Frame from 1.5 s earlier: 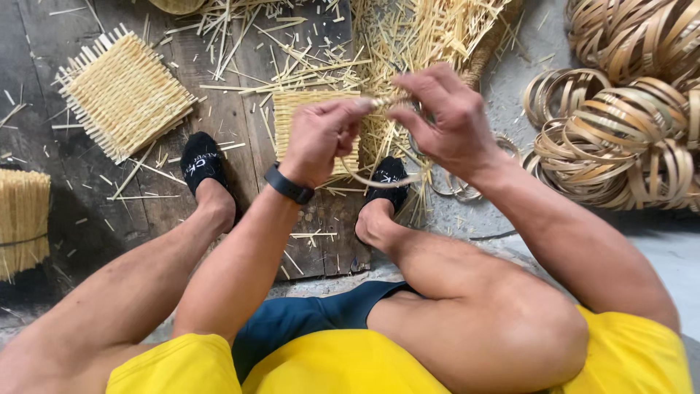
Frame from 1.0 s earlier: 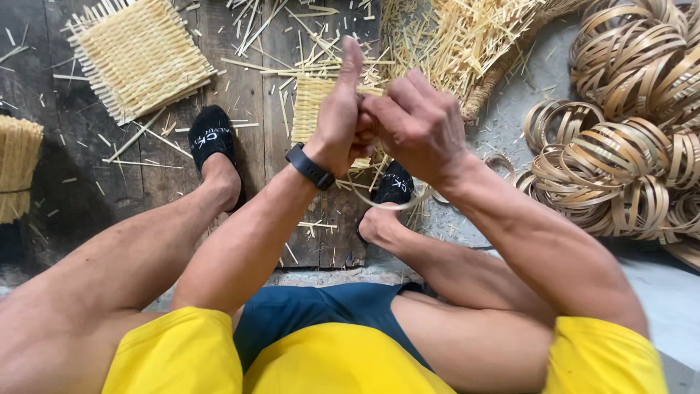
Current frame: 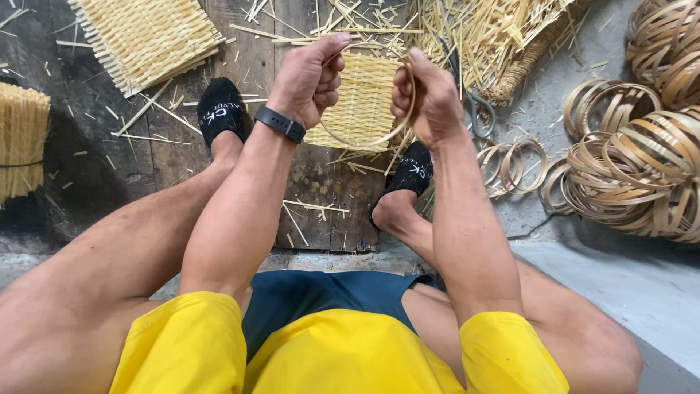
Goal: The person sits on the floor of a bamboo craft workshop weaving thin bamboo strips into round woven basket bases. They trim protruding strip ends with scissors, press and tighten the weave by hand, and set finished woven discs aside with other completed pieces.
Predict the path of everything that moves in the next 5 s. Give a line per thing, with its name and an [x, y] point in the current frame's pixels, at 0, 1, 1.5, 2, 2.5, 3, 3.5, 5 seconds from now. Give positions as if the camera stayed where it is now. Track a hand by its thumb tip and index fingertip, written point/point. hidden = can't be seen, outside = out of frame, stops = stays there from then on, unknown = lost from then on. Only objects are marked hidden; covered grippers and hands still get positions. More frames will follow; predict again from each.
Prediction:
woven bamboo mat: [355, 101] [355, 101] [355, 101] [355, 101] [366, 88] [371, 90] [375, 91] [370, 99]
left hand: [339, 36]/[334, 57] [332, 76]/[332, 70] [321, 79]/[325, 74] [325, 80]/[326, 74] [377, 58]/[378, 50] [380, 49]/[379, 49] [389, 42]/[384, 46] [365, 69]/[352, 39]
right hand: [410, 62]/[412, 89] [402, 85]/[407, 79] [392, 91]/[395, 83] [387, 92]/[393, 83] [347, 118]/[344, 135] [393, 100]/[386, 107] [399, 66]/[401, 77] [425, 24]/[422, 30]

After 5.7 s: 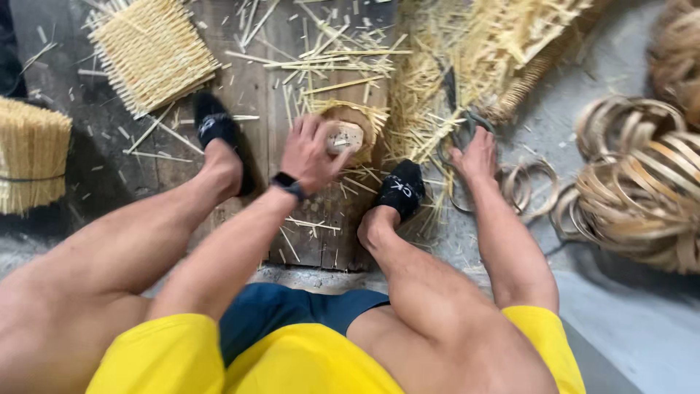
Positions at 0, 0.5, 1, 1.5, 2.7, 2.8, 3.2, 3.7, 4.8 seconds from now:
large metal scissors: [459, 123] [460, 126] [389, 143] [398, 129] [391, 116] [395, 120] [389, 121] stops
round wooden mold with handle: [345, 131] [353, 108] [345, 110] [347, 112] [344, 116] [342, 119] [343, 123] stops
woven bamboo mat: [352, 118] [360, 108] [350, 108] [351, 112] [344, 115] [342, 117] [343, 121] [339, 120] [338, 122]
left hand: [348, 150]/[333, 130] [366, 132]/[373, 110] [350, 141]/[351, 98] [347, 143]/[355, 102] [335, 132]/[348, 98] [339, 145]/[349, 106] [341, 147]/[347, 101] [343, 146]/[339, 95] [335, 146]/[337, 108]
right hand: [448, 146]/[477, 121] [433, 140]/[445, 156] [376, 166]/[385, 184] [416, 150]/[429, 148] [409, 129]/[425, 126] [416, 127]/[428, 130] [413, 132]/[423, 129] [423, 127]/[424, 131] [410, 134]/[421, 134]

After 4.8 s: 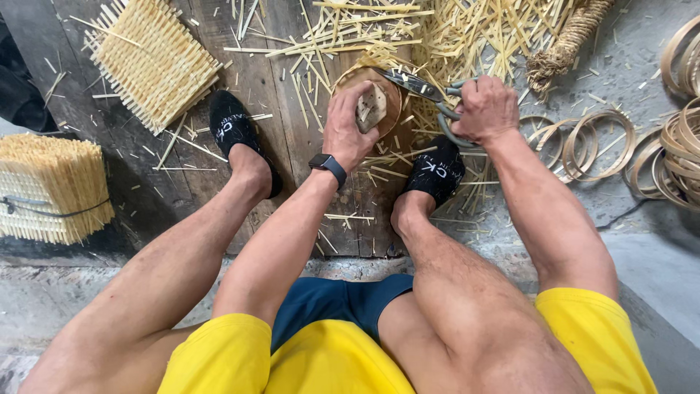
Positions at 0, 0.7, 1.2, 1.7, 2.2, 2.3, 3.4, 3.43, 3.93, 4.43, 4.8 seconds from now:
large metal scissors: [430, 94] [427, 89] [491, 59] [498, 67] stops
round wooden mold with handle: [370, 104] [372, 110] [371, 109] [382, 132] [376, 129] [375, 127] [392, 129] [392, 128] [401, 116] [410, 102] [440, 102]
woven bamboo mat: [370, 102] [373, 109] [372, 108] [384, 128] [378, 130] [376, 129] [387, 109] [387, 108] [394, 96] [401, 85] [347, 104]
bamboo ring: hidden hidden [371, 109] [380, 129] [375, 130] [375, 128] [388, 109] [388, 108] [398, 97] [408, 85] [354, 101]
left hand: [370, 130]/[367, 86] [366, 133]/[388, 111] [363, 103]/[363, 61] [384, 91]/[384, 85] [356, 145]/[359, 139] [357, 145]/[361, 141] [369, 120]/[367, 103] [369, 120]/[367, 104] [379, 95]/[380, 82] [390, 74]/[394, 73] [348, 56]/[350, 65]
right hand: [457, 99]/[470, 97] [450, 98]/[466, 92] [493, 91]/[520, 74] [404, 117]/[406, 111] [411, 125]/[411, 123] [406, 131]/[403, 132] [378, 151]/[402, 124] [378, 151]/[402, 124] [385, 134]/[407, 119] [399, 118]/[415, 112] [469, 110]/[458, 93]

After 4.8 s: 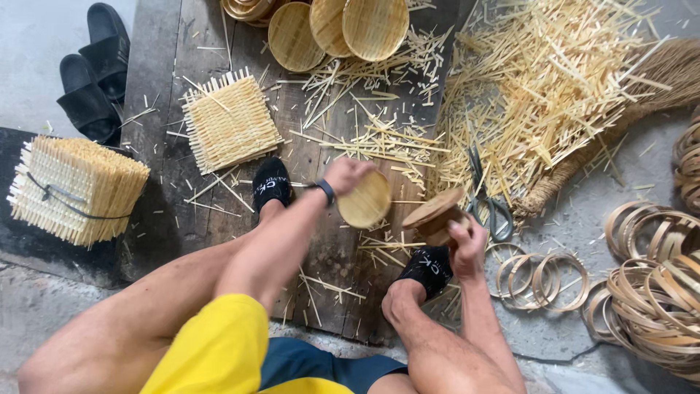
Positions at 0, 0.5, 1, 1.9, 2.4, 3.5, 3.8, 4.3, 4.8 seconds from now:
round wooden mold with handle: [435, 216] [448, 216] [397, 196] [385, 196] [385, 196] hidden hidden hidden hidden
woven bamboo mat: [364, 198] [380, 13] [362, 41] [362, 41] hidden hidden hidden hidden hidden
bamboo ring: [364, 198] [380, 17] [374, 25] hidden hidden hidden hidden hidden hidden
woven bamboo mat: [230, 121] [230, 121] [230, 121] [225, 120] [224, 133] [383, 208] stops
bamboo ring: [561, 282] [561, 282] [561, 282] [561, 282] [561, 282] [561, 282] [569, 303] [516, 287] [431, 261]
left hand: [371, 165]/[371, 172] outside/[363, 1] [381, 186]/[377, 175] [231, 150]/[236, 140] [268, 116]/[271, 120] [346, 204]/[340, 191] [327, 185]/[318, 177] [401, 192]/[409, 198] [418, 208]/[427, 219]
right hand: [457, 227]/[450, 213] [465, 221]/[457, 219] [414, 205]/[413, 200] [413, 231]/[408, 232] [434, 226]/[418, 224] [434, 230]/[442, 224] [542, 295]/[556, 298] [468, 284]/[461, 282] [439, 228]/[448, 222]

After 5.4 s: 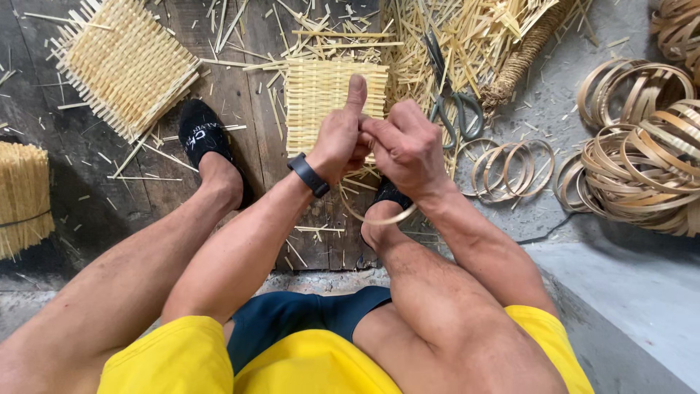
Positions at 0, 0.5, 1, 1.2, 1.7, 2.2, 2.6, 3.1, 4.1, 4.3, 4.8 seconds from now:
bamboo ring: [378, 181] [374, 174] [352, 147] [343, 124] [333, 115] [330, 123] [329, 122] [329, 122] [328, 122] [329, 119] [330, 127]
left hand: [356, 81]/[359, 136] [336, 103]/[335, 119] [315, 87]/[308, 110] [305, 87]/[303, 89] [294, 108]/[296, 99] [294, 116]/[290, 111] [295, 117]/[291, 110] [297, 116]/[292, 108] [335, 72]/[332, 76] [337, 68]/[332, 74] [340, 108]/[334, 87]
right hand: [369, 129]/[366, 123] [416, 114]/[405, 145] [412, 101]/[397, 143] [389, 111]/[387, 106] [368, 112]/[371, 106] [364, 117]/[366, 112] [362, 111]/[364, 107] [357, 115]/[362, 105] [355, 114]/[356, 125] [352, 84]/[358, 100] [438, 64]/[446, 75]

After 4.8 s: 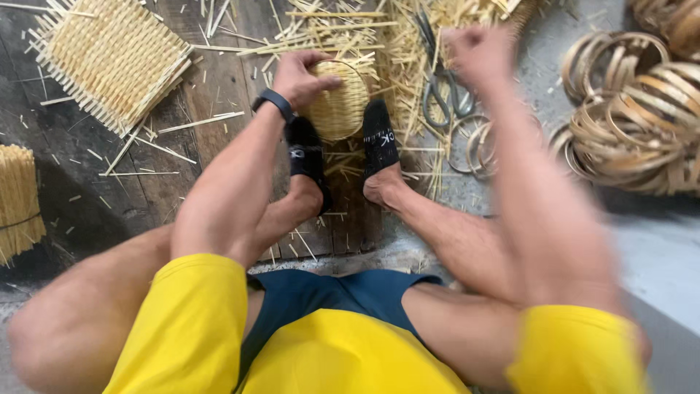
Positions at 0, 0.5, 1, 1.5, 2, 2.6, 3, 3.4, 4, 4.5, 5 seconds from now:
large metal scissors: [439, 77] [440, 71] [438, 91] [393, 94] [400, 93] [394, 91] [394, 94] [397, 99] [395, 93] [389, 93] [386, 88]
round wooden mold with handle: hidden [332, 94] [348, 79] [345, 90] [341, 93] [344, 98] [346, 101] [343, 96] [348, 104] [341, 103] [340, 99]
woven bamboo mat: [337, 96] [339, 91] [353, 76] [348, 86] [340, 89] [338, 93] [342, 96] [338, 90] [345, 99] [338, 96] [340, 93]
left hand: [344, 79]/[337, 59] [326, 135]/[329, 122] [365, 106]/[367, 67] [352, 114]/[343, 68] [349, 123]/[343, 72] [351, 120]/[346, 74] [348, 123]/[352, 80] [342, 118]/[352, 79] [354, 127]/[366, 93] [357, 126]/[352, 88] [352, 122]/[352, 79]
right hand: [440, 29]/[447, 41] [442, 110]/[457, 95] [423, 120]/[438, 107] [406, 106]/[425, 97] [418, 90]/[431, 94] [424, 93]/[429, 91] [417, 97]/[424, 95] [408, 115]/[426, 104] [411, 100]/[429, 91] [407, 101]/[423, 90] [402, 103]/[424, 86]

